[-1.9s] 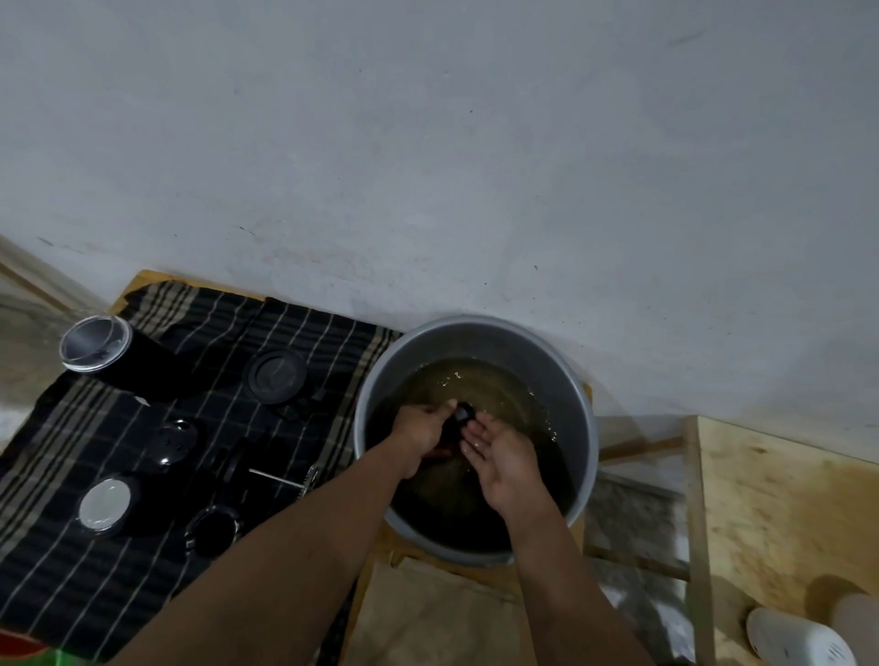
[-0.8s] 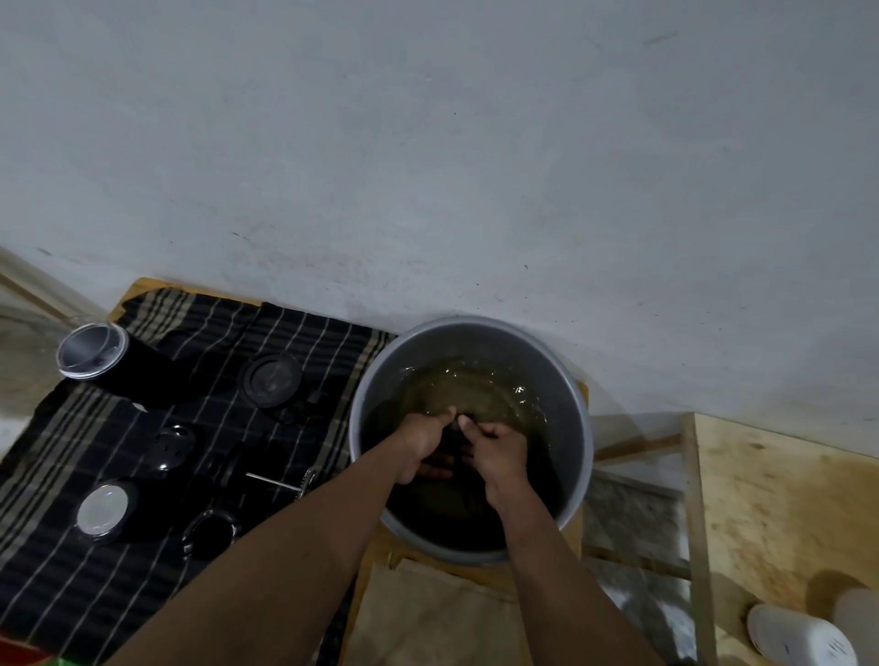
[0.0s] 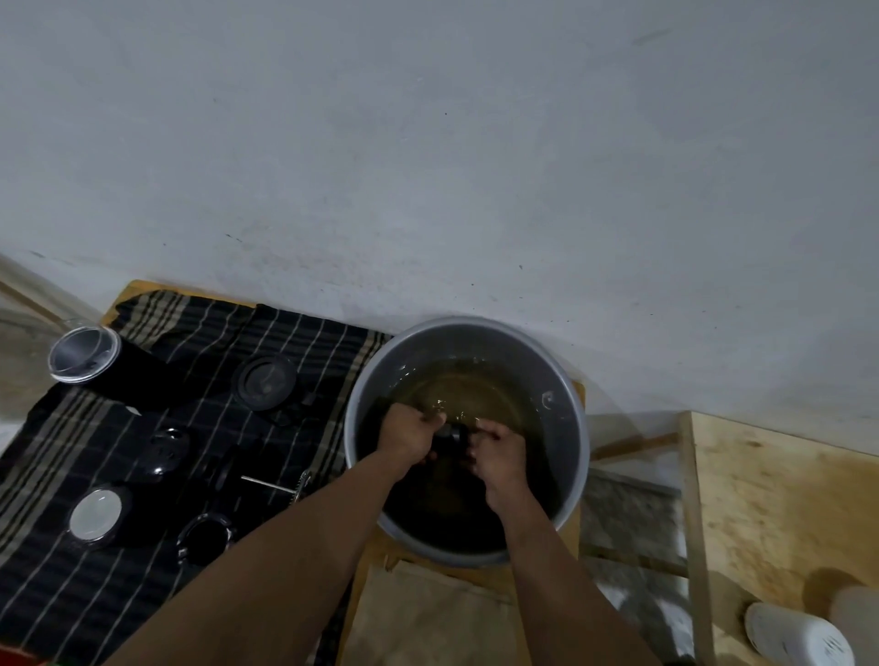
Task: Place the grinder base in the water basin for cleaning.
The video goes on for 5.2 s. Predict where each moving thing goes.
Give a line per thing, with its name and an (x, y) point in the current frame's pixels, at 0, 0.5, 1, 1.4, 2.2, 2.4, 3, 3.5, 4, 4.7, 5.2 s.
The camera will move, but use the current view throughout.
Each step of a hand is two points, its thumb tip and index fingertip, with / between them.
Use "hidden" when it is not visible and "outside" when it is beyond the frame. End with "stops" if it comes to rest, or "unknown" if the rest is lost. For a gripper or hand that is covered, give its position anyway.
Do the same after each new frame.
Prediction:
small black round grinder part: (450, 438) (456, 439) (474, 385) (473, 412) (268, 537) (271, 564) (255, 581) hidden hidden hidden hidden
black ring-shaped grinder base: (205, 540) (205, 540) (205, 540) (205, 540) (205, 540) (205, 540) (205, 540) (186, 538) (440, 439) (444, 451) (455, 443)
left hand: (442, 414)/(437, 433) (461, 422)/(449, 418) (473, 394)/(463, 360) (473, 420)/(467, 398) (269, 560)/(260, 527) (268, 587)/(265, 548) (200, 569)/(166, 536) (210, 563)/(164, 524) (426, 467)/(435, 410) (425, 468)/(431, 419) (450, 466)/(457, 427)
right hand: (472, 433)/(469, 423) (470, 424)/(467, 426) (462, 408)/(482, 378) (467, 424)/(472, 398) (297, 547)/(288, 518) (306, 559)/(289, 541) (240, 525)/(235, 504) (186, 508)/(211, 492) (458, 432)/(446, 425) (492, 445)/(482, 442) (460, 421)/(457, 419)

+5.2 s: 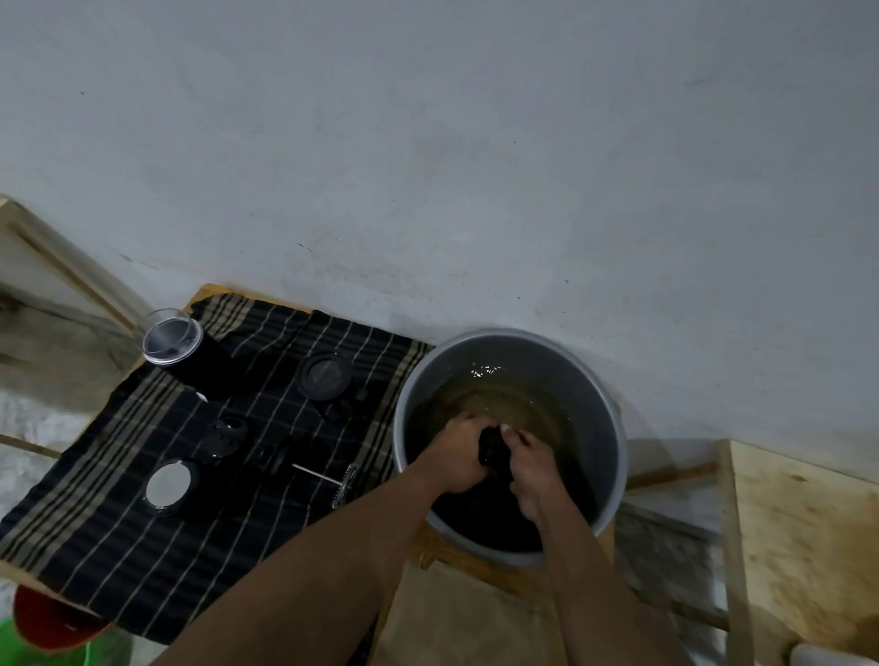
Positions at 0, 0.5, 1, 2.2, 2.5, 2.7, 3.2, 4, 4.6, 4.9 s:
black ring-shaped grinder base: (493, 448) (485, 440) (490, 454) (493, 446) (495, 452) (497, 450) (491, 456) (492, 464) (500, 404) (518, 414)
left hand: (489, 469)/(496, 433) (491, 460)/(488, 425) (487, 425)/(483, 443) (501, 438)/(493, 427) (507, 454)/(501, 434) (511, 455)/(499, 433) (496, 424)/(489, 440) (499, 424)/(486, 454) (499, 412)/(494, 380) (512, 426)/(502, 386)
right hand: (499, 427)/(495, 426) (493, 428)/(491, 425) (492, 427)/(493, 417) (509, 445)/(494, 442) (509, 445)/(504, 451) (505, 440)/(505, 444) (495, 457)/(484, 435) (495, 437)/(494, 446) (491, 428)/(502, 389) (505, 438)/(524, 399)

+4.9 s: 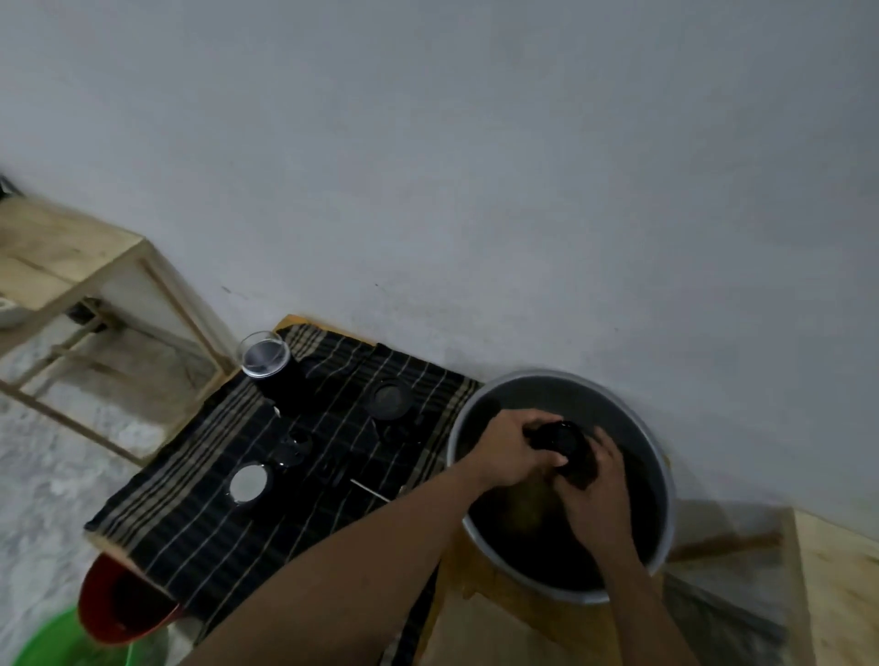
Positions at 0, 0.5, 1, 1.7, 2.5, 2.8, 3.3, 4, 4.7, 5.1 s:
black ring-shaped grinder base: (564, 449) (549, 455) (554, 456) (565, 430) (532, 421) (361, 438) (302, 527) stops
black cylindrical grinder body with clear top: (276, 373) (276, 373) (276, 373) (276, 373) (276, 373) (276, 373) (276, 373) (276, 373) (270, 369) (247, 372)
left hand: (558, 459)/(549, 421) (544, 417)/(532, 437) (539, 416)/(530, 437) (547, 398)/(538, 431) (514, 394)/(506, 416) (344, 406)/(338, 424) (287, 525)/(292, 518) (231, 413)/(229, 427) (283, 399)/(278, 361) (261, 394)/(252, 350)
right hand: (550, 472)/(570, 436) (537, 458)/(559, 433) (534, 469)/(558, 438) (542, 447)/(571, 413) (507, 438)/(538, 399) (342, 463)/(372, 405) (307, 529)/(318, 504) (299, 440)/(307, 428) (246, 385)/(260, 358) (214, 389)/(227, 374)

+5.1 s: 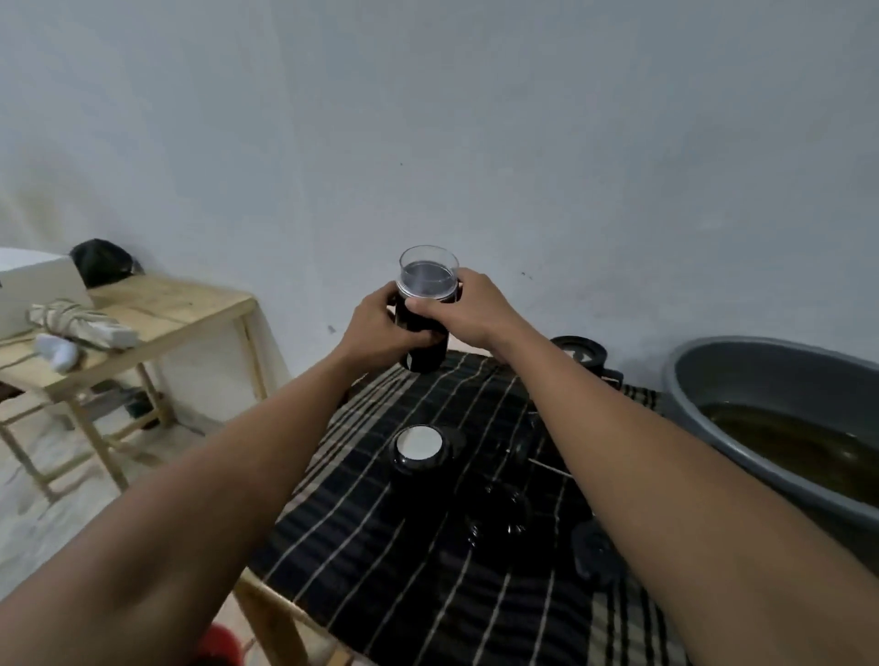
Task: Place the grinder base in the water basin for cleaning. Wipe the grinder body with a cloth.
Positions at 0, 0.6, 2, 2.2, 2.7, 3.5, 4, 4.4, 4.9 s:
black cylindrical grinder body with clear top: (427, 310) (632, 366) (697, 428) (710, 421) (694, 368) (698, 359) (728, 382) (719, 379) (709, 395)
beige wiping cloth: outside outside outside (730, 427) (714, 375) (874, 367) (814, 374) (773, 391) (748, 400)
left hand: (438, 339)/(423, 300) (676, 434)/(621, 318) (742, 404)/(718, 377) (868, 419)/(803, 383) (734, 323)/(754, 327) (663, 270)/(735, 327) (730, 283)/(722, 313) (758, 294)/(774, 322) (728, 283)/(781, 340)
right hand: (407, 305)/(422, 291) (599, 380)/(643, 290) outside (761, 373)/(874, 286) (762, 305)/(827, 228) outside outside/(755, 296) (845, 283)/(769, 265) (792, 312)/(799, 257)

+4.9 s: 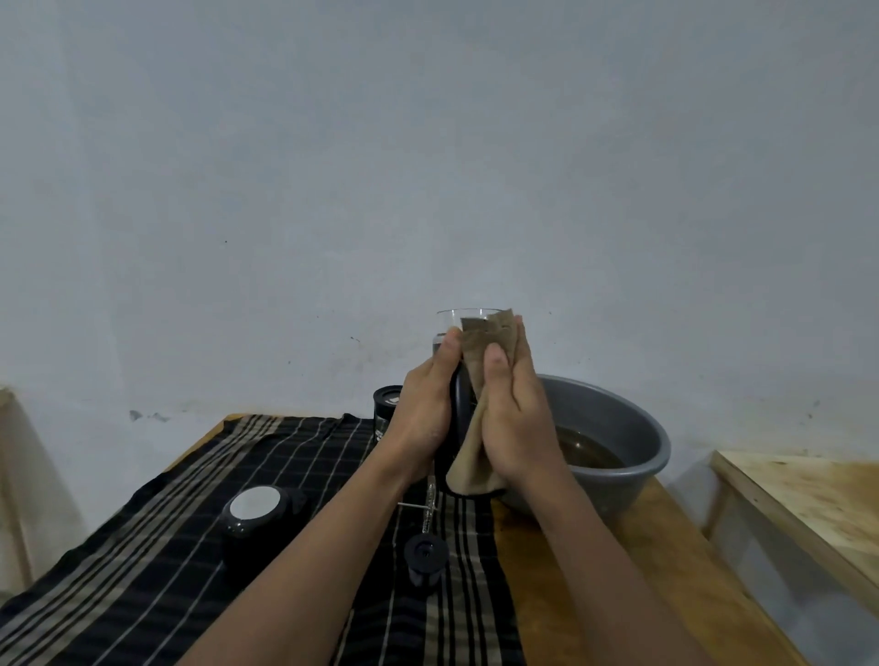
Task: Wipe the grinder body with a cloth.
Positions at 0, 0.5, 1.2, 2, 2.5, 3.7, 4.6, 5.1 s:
black cylindrical grinder body with clear top: (466, 400) (468, 400) (460, 388) (461, 350) (459, 392) (444, 365) (426, 367) (419, 369)
beige wiping cloth: (483, 398) (486, 397) (476, 406) (512, 403) (500, 377) (489, 424) (464, 485) (491, 446)
left hand: (458, 327)/(498, 361) (454, 330)/(498, 362) (443, 320)/(489, 354) (502, 333)/(468, 331) (478, 332)/(480, 358) (430, 327)/(444, 345) (435, 324)/(415, 332) (423, 328)/(411, 341)
right hand: (489, 340)/(497, 312) (506, 335)/(477, 337) (503, 349)/(468, 358) (566, 367)/(527, 383) (533, 313)/(494, 329) (552, 375)/(503, 377) (508, 383)/(488, 378) (528, 382)/(499, 379)

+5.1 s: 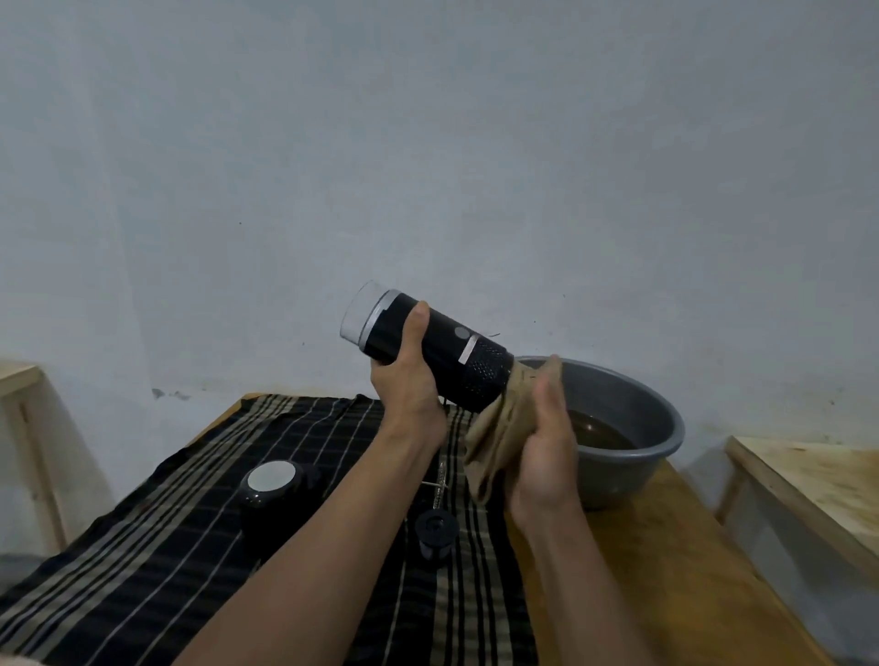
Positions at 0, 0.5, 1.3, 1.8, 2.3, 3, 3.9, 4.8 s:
black cylindrical grinder body with clear top: (430, 347) (430, 330) (437, 340) (462, 362) (470, 379) (478, 374) (500, 379) (457, 371)
beige wiping cloth: (501, 423) (491, 448) (510, 385) (505, 299) (522, 376) (526, 356) (528, 352) (516, 369)
left hand: (435, 306)/(422, 320) (438, 291)/(424, 296) (457, 305)/(428, 311) (508, 386)/(464, 329) (499, 389)/(486, 336) (503, 380)/(489, 336) (508, 400)/(496, 341) (488, 402)/(466, 337)
right hand: (540, 359)/(510, 357) (487, 377)/(478, 383) (534, 354)/(537, 334) (510, 311)/(527, 254) (459, 430)/(456, 392) (512, 330)/(516, 324) (524, 306)/(523, 334) (489, 374)/(494, 353)

